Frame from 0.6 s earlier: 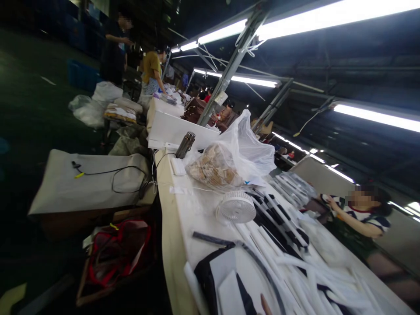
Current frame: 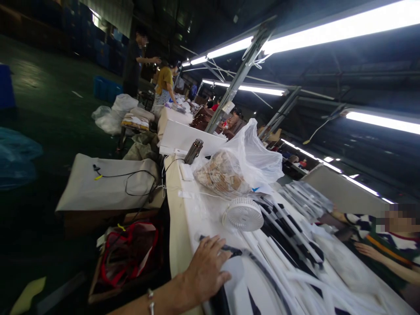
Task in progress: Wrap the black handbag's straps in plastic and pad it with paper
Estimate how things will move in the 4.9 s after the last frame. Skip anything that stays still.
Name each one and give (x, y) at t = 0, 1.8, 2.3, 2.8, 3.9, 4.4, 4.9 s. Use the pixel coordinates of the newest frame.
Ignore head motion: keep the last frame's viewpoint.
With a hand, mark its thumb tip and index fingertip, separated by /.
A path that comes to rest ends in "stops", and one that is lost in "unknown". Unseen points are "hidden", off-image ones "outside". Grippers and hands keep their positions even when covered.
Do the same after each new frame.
black handbag with white paper padding: (235, 289) hidden hidden outside outside outside outside

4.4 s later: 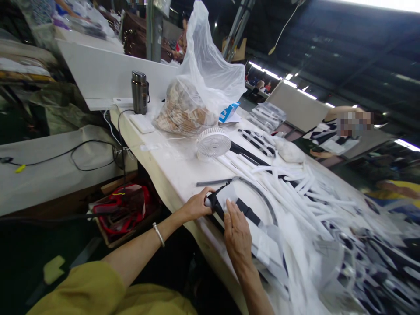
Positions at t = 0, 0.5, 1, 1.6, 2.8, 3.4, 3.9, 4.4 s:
black handbag with white paper padding: (248, 229) (249, 228) (248, 231) (251, 232) (254, 234) (254, 236) (245, 227) (245, 227)
left hand: (213, 212)/(216, 194) (213, 215)/(216, 198) (213, 214)/(213, 199) (217, 224)/(214, 205) (223, 224)/(233, 221) (227, 227)/(232, 223) (224, 224)/(231, 222) (225, 226)/(238, 224)
right hand: (226, 215)/(227, 202) (230, 211)/(230, 202) (216, 220)/(226, 205) (221, 229)/(227, 212) (229, 231)/(228, 219) (233, 236)/(234, 224) (267, 264)/(267, 229) (262, 263)/(264, 229)

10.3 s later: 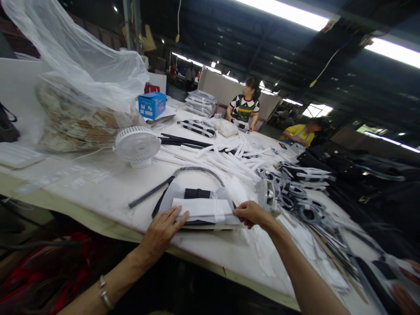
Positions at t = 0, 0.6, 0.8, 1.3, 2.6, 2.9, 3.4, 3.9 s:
left hand: (171, 223)/(188, 214) (172, 222)/(188, 215) (172, 222)/(188, 215) (173, 222)/(188, 215) (176, 224)/(188, 216) (175, 223)/(187, 216) (177, 224)/(187, 216) (182, 225)/(187, 218)
right hand: (233, 213)/(237, 216) (234, 218)/(239, 218) (235, 217)/(237, 214) (235, 217)/(237, 213) (225, 192)/(228, 196) (232, 192)/(232, 186) (218, 201)/(212, 201) (222, 198)/(213, 195)

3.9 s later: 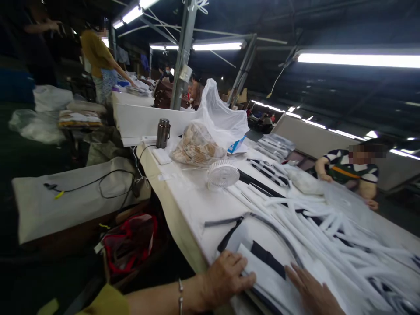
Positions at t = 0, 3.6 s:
black handbag with white paper padding: (262, 271) (273, 283)
left hand: (246, 280)/(254, 275) (244, 272)/(254, 268)
right hand: (299, 281)/(283, 266) outside

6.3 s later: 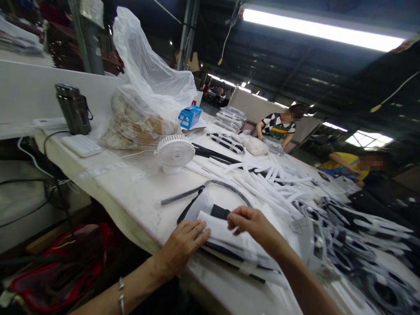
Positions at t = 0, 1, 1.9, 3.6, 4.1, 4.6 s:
black handbag with white paper padding: (226, 236) (219, 232) (218, 232) (222, 235) stops
translucent white plastic strip: (248, 249) hidden (204, 205) hidden (207, 191) (207, 192)
left hand: (199, 238)/(210, 232) (204, 242)/(212, 234) stops

